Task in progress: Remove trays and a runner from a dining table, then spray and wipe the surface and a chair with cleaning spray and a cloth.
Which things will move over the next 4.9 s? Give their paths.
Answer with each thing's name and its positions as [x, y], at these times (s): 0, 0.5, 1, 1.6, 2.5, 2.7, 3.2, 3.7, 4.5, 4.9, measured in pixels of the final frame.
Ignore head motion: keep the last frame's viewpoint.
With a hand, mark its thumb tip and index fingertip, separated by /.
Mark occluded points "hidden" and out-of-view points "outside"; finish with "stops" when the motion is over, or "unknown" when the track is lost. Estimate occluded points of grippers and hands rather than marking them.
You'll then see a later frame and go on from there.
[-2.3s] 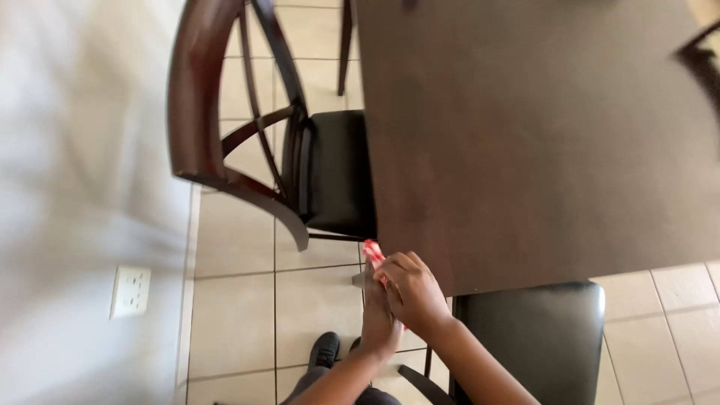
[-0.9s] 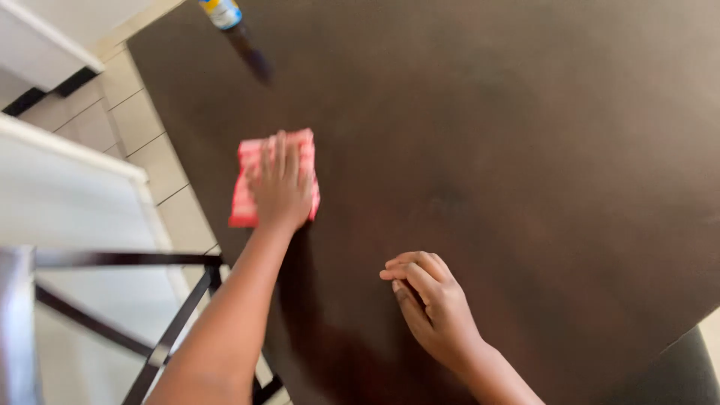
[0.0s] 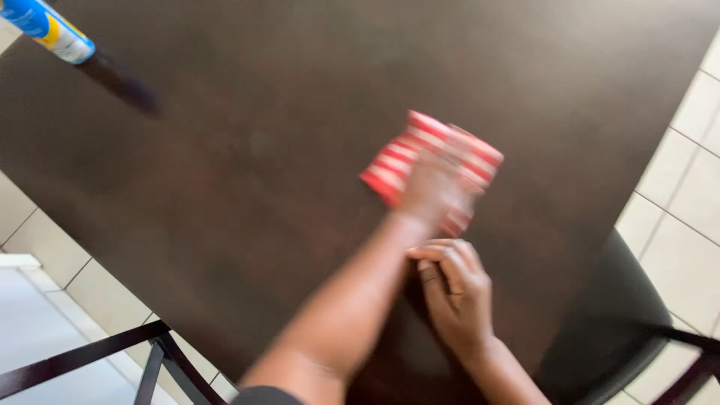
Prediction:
red and white striped cloth: [433, 171] [322, 183] [391, 321] [563, 243] outside outside outside outside [519, 285] [426, 230]
dark wooden chair with black seat: [613, 337] [613, 337] [613, 337] [613, 337] outside outside outside outside outside hidden
left hand: [447, 156]/[433, 137] [350, 179]/[340, 154] [390, 285]/[368, 243] [507, 210]/[493, 170] outside outside outside outside [483, 231]/[474, 195] [401, 219]/[389, 188]
right hand: [431, 260]/[422, 255] [473, 248]/[465, 246] [478, 253]/[471, 251] [571, 307]/[564, 297] outside outside outside outside [638, 266]/[648, 224] [462, 220]/[450, 191]

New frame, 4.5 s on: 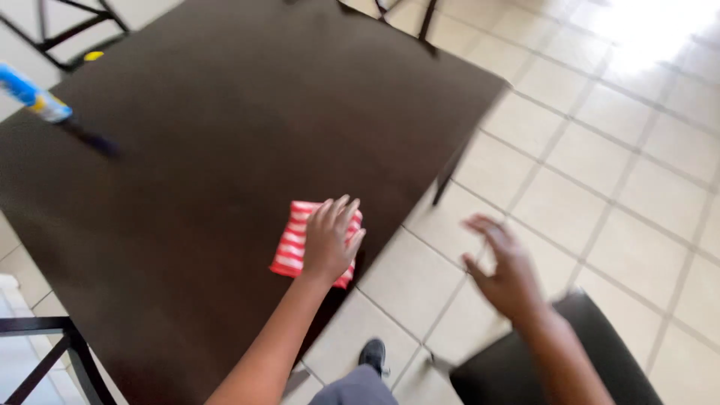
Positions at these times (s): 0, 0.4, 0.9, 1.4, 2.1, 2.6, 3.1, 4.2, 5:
red and white striped cloth: [318, 242] [301, 221] [233, 176] [189, 251] [278, 137] [370, 144] [403, 94] [499, 128] [310, 91]
left hand: [369, 233]/[361, 203] [319, 228]/[309, 202] [238, 175]/[212, 166] [195, 236]/[171, 230] [305, 127]/[315, 124] [377, 184]/[374, 166] [405, 138]/[395, 110] [524, 189]/[524, 156] [314, 104]/[300, 80]
right hand: [465, 255]/[468, 221] [350, 223]/[340, 199] [355, 194]/[342, 181] [353, 165]/[343, 156] [382, 154]/[369, 148] [415, 145]/[403, 140] [403, 155]/[394, 129] [498, 198]/[508, 171] [294, 113]/[296, 96]

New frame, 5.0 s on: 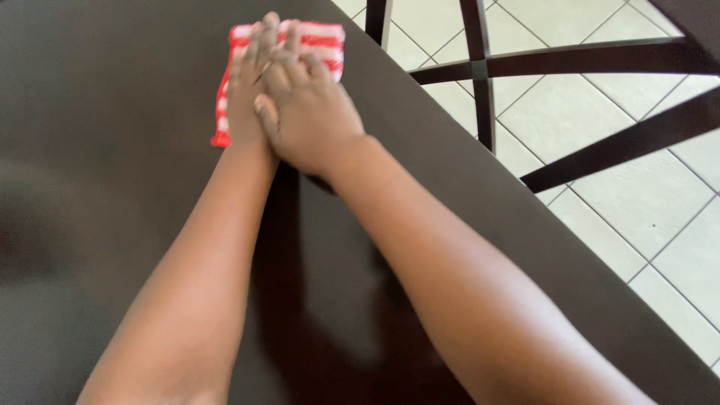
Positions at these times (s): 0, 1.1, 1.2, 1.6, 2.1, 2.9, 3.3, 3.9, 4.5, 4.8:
red and white striped cloth: [279, 81] [323, 196] [266, 248] [468, 229] [212, 371] [402, 306] outside [247, 390] outside [43, 353]
left hand: [310, 73]/[292, 22] [355, 186]/[318, 148] [301, 223]/[255, 197] [488, 228]/[473, 198] [230, 341]/[197, 321] [436, 308]/[411, 267] outside/[228, 404] [270, 374]/[252, 349] outside [64, 343]/[51, 333]
right hand: [258, 101]/[271, 64] [503, 287]/[509, 241] [484, 297]/[485, 251] [515, 313]/[511, 274] [412, 342]/[399, 312] [437, 360]/[415, 333] [397, 400]/[370, 381] outside/[211, 397] outside outside

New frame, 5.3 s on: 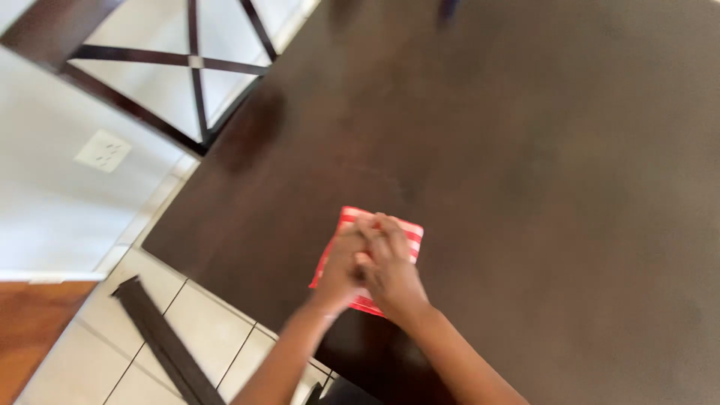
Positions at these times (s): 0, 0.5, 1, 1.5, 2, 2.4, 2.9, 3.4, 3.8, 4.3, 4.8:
red and white striped cloth: [369, 259] [268, 320] [471, 200] [442, 206] [460, 298] [609, 381] [585, 318] [603, 281] [465, 241] [514, 371] [633, 371]
left hand: [375, 262]/[378, 239] [198, 256]/[213, 242] [300, 223]/[320, 220] [461, 231]/[488, 221] [490, 235]/[514, 229] [482, 231]/[502, 230] [474, 226]/[493, 226] [473, 235]/[494, 228] [494, 262]/[513, 250] [514, 263]/[534, 251] [493, 267]/[511, 253]
right hand: [364, 259]/[369, 223] [253, 341]/[229, 304] [448, 211]/[471, 178] [439, 224]/[448, 199] [448, 302]/[467, 270] [583, 364]/[618, 345] [560, 316]/[591, 288] [580, 280]/[611, 255] [450, 251]/[472, 219] [496, 371]/[528, 345] [593, 356]/[639, 335]

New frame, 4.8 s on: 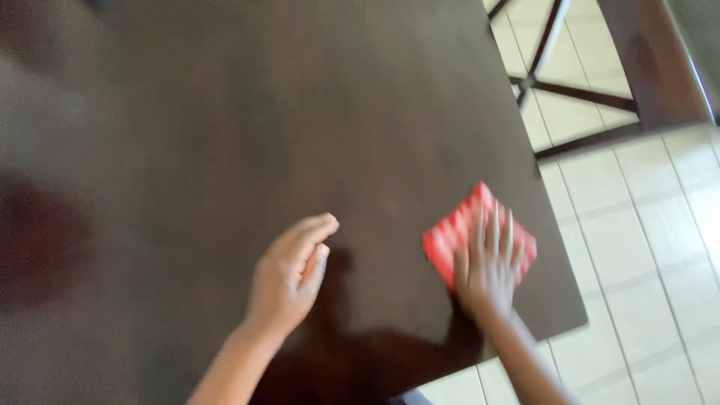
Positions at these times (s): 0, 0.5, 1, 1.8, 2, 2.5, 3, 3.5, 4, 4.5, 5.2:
red and white striped cloth: [479, 241] [321, 206] [195, 260] [125, 189] [119, 213] [7, 218] [10, 102] [20, 82] [68, 149] outside [117, 179]
blue and yellow spray can: hidden hidden outside outside outside outside outside outside outside [38, 194] [125, 303]
left hand: [324, 242]/[331, 220] [208, 286]/[216, 260] outside outside outside outside outside outside outside outside/[33, 177] [136, 224]/[139, 178]
right hand: [452, 246]/[473, 210] [299, 217]/[312, 183] [181, 258]/[198, 220] [109, 189]/[127, 151] [110, 205]/[140, 177] outside/[17, 195] [7, 107]/[30, 69] [25, 96]/[56, 67] [73, 156]/[99, 124] outside/[66, 161] [99, 267]/[156, 202]

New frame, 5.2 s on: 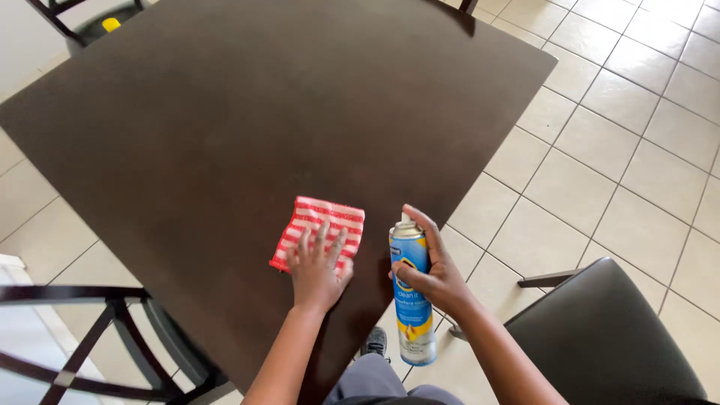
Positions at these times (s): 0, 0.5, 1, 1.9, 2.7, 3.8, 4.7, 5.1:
red and white striped cloth: [319, 239] [359, 230] [372, 230] [357, 231] [255, 254] [380, 179] [226, 338] [266, 333]
blue and yellow spray can: [413, 292] [434, 299] [411, 316] [431, 202] [290, 163] [165, 213] stops
left hand: [346, 266]/[341, 226] [341, 230]/[353, 225] [338, 230]/[358, 223] [319, 229]/[338, 220] [227, 251]/[238, 238] [403, 188]/[385, 169] [249, 317]/[224, 300] [280, 323]/[263, 303]
right hand: [396, 266]/[407, 208] [422, 274]/[416, 216] [376, 297]/[373, 249] [410, 199]/[460, 140] [263, 160]/[284, 91] [394, 185]/[384, 167] [311, 314]/[282, 304] [304, 299]/[280, 291]

